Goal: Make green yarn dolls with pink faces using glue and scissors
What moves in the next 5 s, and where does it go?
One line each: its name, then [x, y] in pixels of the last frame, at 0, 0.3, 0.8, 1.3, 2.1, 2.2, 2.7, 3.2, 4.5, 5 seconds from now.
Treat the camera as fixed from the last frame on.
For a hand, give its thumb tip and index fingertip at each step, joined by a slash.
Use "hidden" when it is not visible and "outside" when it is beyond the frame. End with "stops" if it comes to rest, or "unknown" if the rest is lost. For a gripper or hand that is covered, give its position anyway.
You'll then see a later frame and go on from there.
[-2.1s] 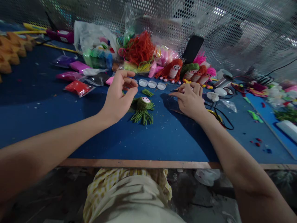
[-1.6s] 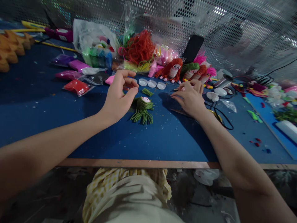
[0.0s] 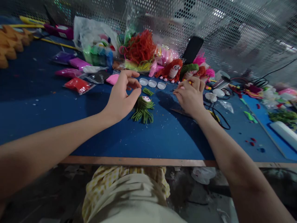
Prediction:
right hand: [174, 92]/[172, 95] [172, 96]/[170, 98] [171, 92]/[169, 94] [168, 98]/[166, 100] [170, 104]/[168, 106] [170, 104]/[168, 105] [179, 90]/[179, 92] [174, 93]/[171, 95] [173, 98]/[171, 99] [172, 96]/[170, 99]

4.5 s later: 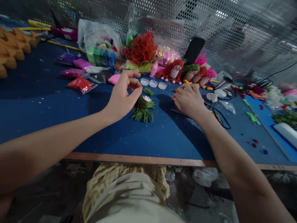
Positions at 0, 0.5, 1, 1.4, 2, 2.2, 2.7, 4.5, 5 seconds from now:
pink hot glue gun: hidden hidden [182, 90] [184, 90] [185, 91] [185, 92] [185, 90] [189, 102] [189, 101]
right hand: [173, 98]/[172, 99] [172, 96]/[171, 99] [179, 87]/[178, 88] [183, 85]/[183, 83] [178, 86]/[180, 92] [178, 90]/[180, 88] [184, 86]/[188, 90] [191, 90]/[196, 92] [190, 106]/[203, 113]

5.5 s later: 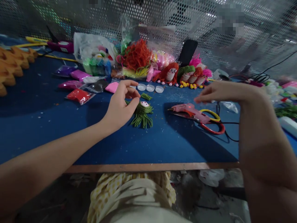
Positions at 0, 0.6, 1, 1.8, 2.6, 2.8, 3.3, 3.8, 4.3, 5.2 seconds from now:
left hand: [136, 99]/[137, 87] [136, 98]/[136, 86] [136, 98]/[137, 86] [138, 99]/[139, 88] [138, 101]/[139, 92] stops
right hand: [190, 98]/[194, 101] [180, 96]/[180, 98] [182, 91]/[181, 92] [183, 90]/[182, 91] [185, 92]/[184, 93] [184, 94]/[183, 95] [182, 93]/[183, 95] [189, 89]/[186, 90] [183, 95]/[183, 95] [187, 91]/[187, 91]

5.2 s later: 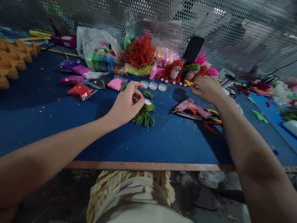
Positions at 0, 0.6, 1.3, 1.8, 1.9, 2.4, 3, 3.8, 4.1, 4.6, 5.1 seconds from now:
pink hot glue gun: [191, 107] [191, 107] [191, 107] [191, 107] [191, 107] [191, 107] [191, 107] [191, 107] [189, 106] [188, 100] [193, 101]
left hand: [142, 100]/[143, 89] [142, 99]/[144, 89] [143, 100]/[145, 89] [143, 100]/[146, 89] [143, 100]/[146, 89] [143, 100]/[146, 89] [143, 99]/[145, 89] [138, 94]/[141, 87] [136, 95]/[139, 88] [138, 96]/[140, 87] [133, 91]/[136, 84]
right hand: [191, 90]/[190, 90] [189, 93]/[188, 94] [175, 92]/[175, 94] [176, 90]/[176, 92] [175, 93]/[174, 95] [175, 92]/[175, 94] [176, 83]/[177, 83] [206, 132]/[211, 135] [190, 112]/[200, 115] [188, 105]/[189, 104] [203, 174]/[202, 179]

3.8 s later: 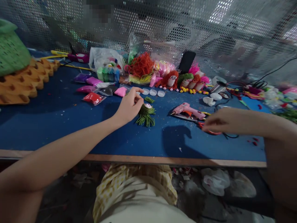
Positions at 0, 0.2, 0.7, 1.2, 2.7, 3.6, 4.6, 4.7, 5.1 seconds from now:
pink hot glue gun: [187, 110] [186, 109] [184, 104] [187, 104] hidden [189, 100] stops
long green yarn bundle: [129, 94] [129, 94] [129, 94] [129, 94] [129, 94] [156, 98] [130, 94] stops
single green yarn strand: hidden hidden hidden hidden hidden hidden [173, 104] [172, 106] [159, 106]
left hand: [141, 100]/[143, 94] [139, 100]/[142, 94] [141, 101]/[143, 94] [136, 97]/[139, 92] [125, 101]/[132, 101] [157, 104]/[152, 99] [133, 98]/[135, 86] [141, 97]/[143, 91] [162, 114]/[158, 114]
right hand: [200, 130]/[206, 134] [187, 114]/[196, 117] [185, 108]/[186, 108] [198, 165]/[198, 171] unknown

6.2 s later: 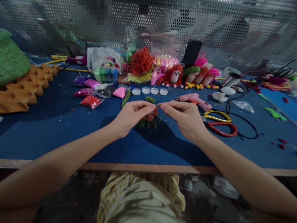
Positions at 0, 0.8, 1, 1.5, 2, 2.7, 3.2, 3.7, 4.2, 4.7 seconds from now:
green yarn doll with pink face: [148, 121] [148, 121] [148, 121] [148, 121] [148, 121] [148, 121] [147, 115] [158, 115] stops
single green yarn strand: [158, 107] [159, 119] [159, 114] [157, 111] [160, 112] [156, 111] [146, 105] [150, 99] hidden hidden
left hand: [159, 105]/[158, 111] [164, 116]/[161, 118] [165, 115]/[164, 117] [167, 121]/[163, 123] [166, 116]/[165, 115] [156, 112]/[152, 116] [142, 103]/[140, 106] [147, 99]/[145, 102] [157, 112]/[155, 115] [154, 114]/[155, 118]
right hand: [161, 106]/[158, 106] [158, 110]/[156, 110] [160, 109]/[160, 112] [159, 107]/[160, 110] [161, 107]/[162, 109] [159, 111]/[158, 113] [153, 112]/[152, 107] [164, 107]/[152, 102] [161, 109]/[153, 107] [176, 98]/[174, 92]

